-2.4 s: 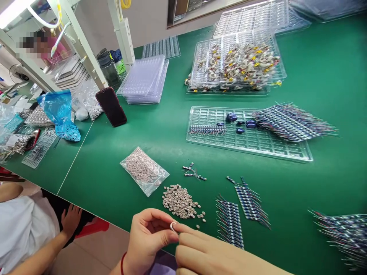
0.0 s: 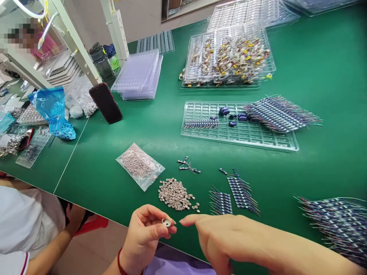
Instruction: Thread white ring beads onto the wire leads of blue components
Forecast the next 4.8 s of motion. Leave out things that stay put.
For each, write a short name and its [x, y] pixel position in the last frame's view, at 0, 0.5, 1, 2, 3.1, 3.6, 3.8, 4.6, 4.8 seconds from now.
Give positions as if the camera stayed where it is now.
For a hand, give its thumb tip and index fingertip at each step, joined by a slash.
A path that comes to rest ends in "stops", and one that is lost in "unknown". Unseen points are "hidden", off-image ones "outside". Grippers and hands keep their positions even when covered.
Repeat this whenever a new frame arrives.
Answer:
small white ring-shaped housing: [166, 223] [171, 223] [176, 228] [174, 225] [176, 220] stops
left hand: [169, 232]/[164, 219] [175, 233]/[168, 219] [178, 236]/[174, 222] [172, 229]/[174, 221] [172, 225]/[173, 218] [175, 225]/[174, 220] [175, 225]/[177, 221] [177, 227]/[178, 224] [176, 227]/[173, 220]

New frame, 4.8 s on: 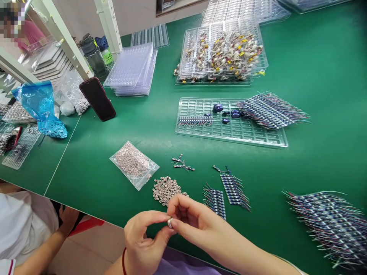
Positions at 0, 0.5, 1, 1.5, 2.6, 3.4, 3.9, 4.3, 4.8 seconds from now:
small white ring-shaped housing: [170, 223] [177, 222] [179, 225] [177, 229] [167, 220] [184, 230] [174, 223] [177, 225] [181, 234]
left hand: [170, 228]/[167, 221] [180, 231]/[173, 219] [186, 231]/[180, 218] [184, 238]/[177, 225] [172, 225]/[167, 216] [194, 243]/[187, 227] [180, 231]/[176, 217] [180, 232]/[177, 220] [185, 240]/[184, 226]
right hand: [166, 221]/[172, 221] [175, 220]/[172, 213] [177, 222]/[174, 223] [173, 224]/[178, 228] [188, 234]/[168, 229] [195, 241]/[180, 232] [188, 232]/[175, 226] [175, 226]/[174, 232] [177, 233]/[185, 239]

